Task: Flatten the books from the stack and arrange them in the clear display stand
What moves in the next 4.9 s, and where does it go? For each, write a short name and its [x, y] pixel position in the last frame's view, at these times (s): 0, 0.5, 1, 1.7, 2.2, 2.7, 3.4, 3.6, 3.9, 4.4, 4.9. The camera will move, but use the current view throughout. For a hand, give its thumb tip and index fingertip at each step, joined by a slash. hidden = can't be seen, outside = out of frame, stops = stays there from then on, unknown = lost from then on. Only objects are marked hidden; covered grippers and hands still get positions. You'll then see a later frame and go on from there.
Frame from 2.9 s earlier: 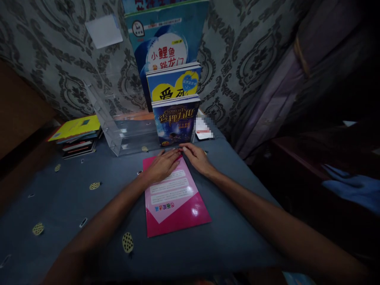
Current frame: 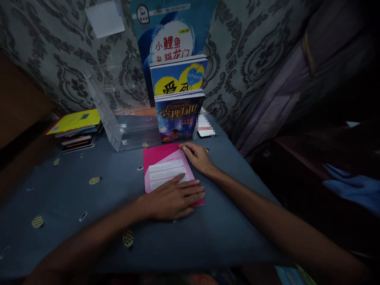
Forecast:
left hand: [195, 211]/[206, 197] [194, 207]/[204, 193] [194, 210]/[202, 198] [147, 158]/[149, 150] [145, 184]/[152, 173] [137, 221]/[152, 207] [190, 230]/[195, 206] [197, 229]/[201, 204] [186, 205]/[191, 193] [164, 169]/[158, 153] [164, 169]/[155, 152]
right hand: [183, 147]/[176, 147] [176, 156]/[170, 155] [172, 165]/[165, 158] [172, 166]/[165, 159] [171, 166]/[164, 161] [171, 166]/[164, 161] [171, 165]/[165, 160] [172, 165]/[164, 160] [172, 166]/[164, 161] [164, 166]/[156, 157] [163, 161]/[168, 146]

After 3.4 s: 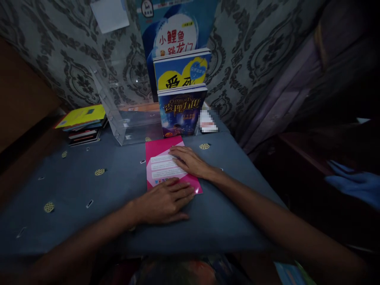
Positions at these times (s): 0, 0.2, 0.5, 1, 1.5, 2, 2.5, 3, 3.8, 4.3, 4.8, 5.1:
pink children's picture book: [170, 165] [170, 165] [170, 165] [170, 165] [172, 167] [174, 178] [178, 228] [180, 248] [177, 156] [172, 167] stops
left hand: [189, 219]/[195, 197] [196, 218]/[201, 196] [186, 195]/[192, 186] [166, 163]/[161, 147] [166, 163]/[158, 147] [169, 173]/[158, 155] [172, 214]/[168, 186] [171, 238]/[169, 201] [150, 174]/[152, 165] [151, 170]/[153, 165] [157, 158]/[155, 149] [161, 155]/[159, 146]
right hand: [173, 159]/[167, 155] [174, 159]/[166, 155] [174, 159]/[166, 155] [166, 160]/[159, 152] [165, 155]/[170, 141] [169, 165]/[174, 149] [178, 219]/[173, 190] [206, 258]/[182, 251] [190, 157]/[184, 154] [183, 162]/[181, 152] [179, 159]/[177, 149] [179, 157]/[177, 148]

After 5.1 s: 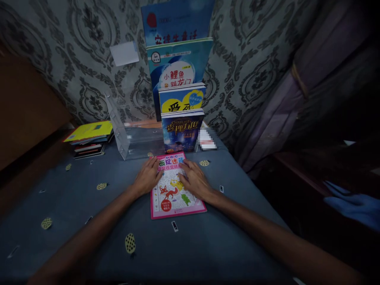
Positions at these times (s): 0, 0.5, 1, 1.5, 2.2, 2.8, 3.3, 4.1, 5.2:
left hand: [163, 170]/[160, 162] [170, 167]/[172, 159] [180, 164]/[184, 158] [182, 163]/[186, 158] [181, 166]/[188, 165] [181, 169]/[191, 166] [183, 175]/[191, 173] [197, 223]/[204, 205] [178, 187]/[181, 175]
right hand: [180, 174]/[178, 165] [180, 174]/[178, 165] [183, 173]/[181, 166] [189, 170]/[181, 170] [190, 168]/[183, 167] [193, 171]/[188, 172] [193, 169]/[184, 166] [192, 171]/[185, 168] [190, 178]/[184, 172]

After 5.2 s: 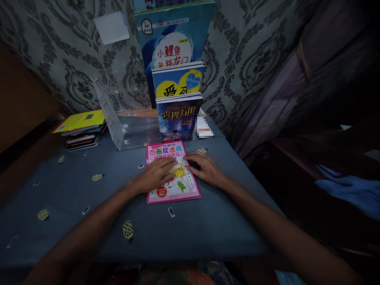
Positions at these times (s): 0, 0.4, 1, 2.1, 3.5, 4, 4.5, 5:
left hand: [175, 175]/[178, 163] [159, 159]/[158, 148] [160, 197]/[166, 174] [178, 171]/[181, 156] [194, 212]/[200, 192] [173, 203]/[158, 210] [170, 191]/[175, 178] [183, 183]/[181, 161]
right hand: [187, 166]/[181, 160] [186, 166]/[181, 161] [186, 166]/[180, 161] [190, 161]/[180, 152] [190, 157]/[181, 152] [192, 155]/[185, 155] [189, 157]/[182, 155] [191, 154]/[183, 153]

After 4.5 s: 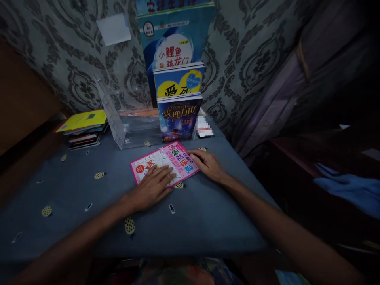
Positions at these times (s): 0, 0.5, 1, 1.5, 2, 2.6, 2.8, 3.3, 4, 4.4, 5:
left hand: [171, 189]/[176, 176] [183, 181]/[181, 160] [194, 175]/[189, 155] [193, 174]/[189, 169] [193, 174]/[188, 170] [175, 167]/[167, 158] [172, 166]/[165, 156] [165, 168]/[157, 159] [169, 167]/[172, 160] [181, 199]/[187, 186] [182, 196]/[185, 187]
right hand: [190, 156]/[183, 154] [191, 153]/[184, 152] [196, 147]/[189, 145] [197, 147]/[189, 146] [195, 150]/[196, 162] [189, 159]/[192, 167] [190, 160]/[192, 168] [184, 153]/[181, 156] [179, 154]/[175, 148] [179, 155]/[174, 149] [190, 193]/[182, 174]

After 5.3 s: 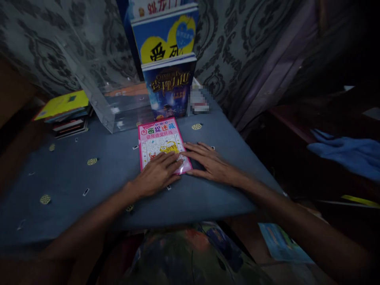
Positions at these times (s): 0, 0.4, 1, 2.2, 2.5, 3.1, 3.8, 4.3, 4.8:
pink children's picture book: [163, 146] [163, 146] [163, 146] [160, 149] [158, 150] [151, 153] [124, 132] [141, 142] [142, 142]
left hand: [179, 176]/[182, 162] [175, 177]/[177, 154] [151, 141]/[147, 130] [145, 142]/[144, 132] [144, 138]/[141, 128] [137, 129]/[141, 133] [123, 128]/[124, 111] [137, 151]/[136, 127] [143, 152]/[137, 126]
right hand: [186, 172]/[178, 153] [187, 172]/[178, 153] [168, 139]/[168, 127] [166, 152]/[164, 137] [165, 151]/[165, 137] [161, 147]/[167, 131] [144, 138]/[160, 106] [150, 159]/[160, 128] [152, 156]/[158, 131]

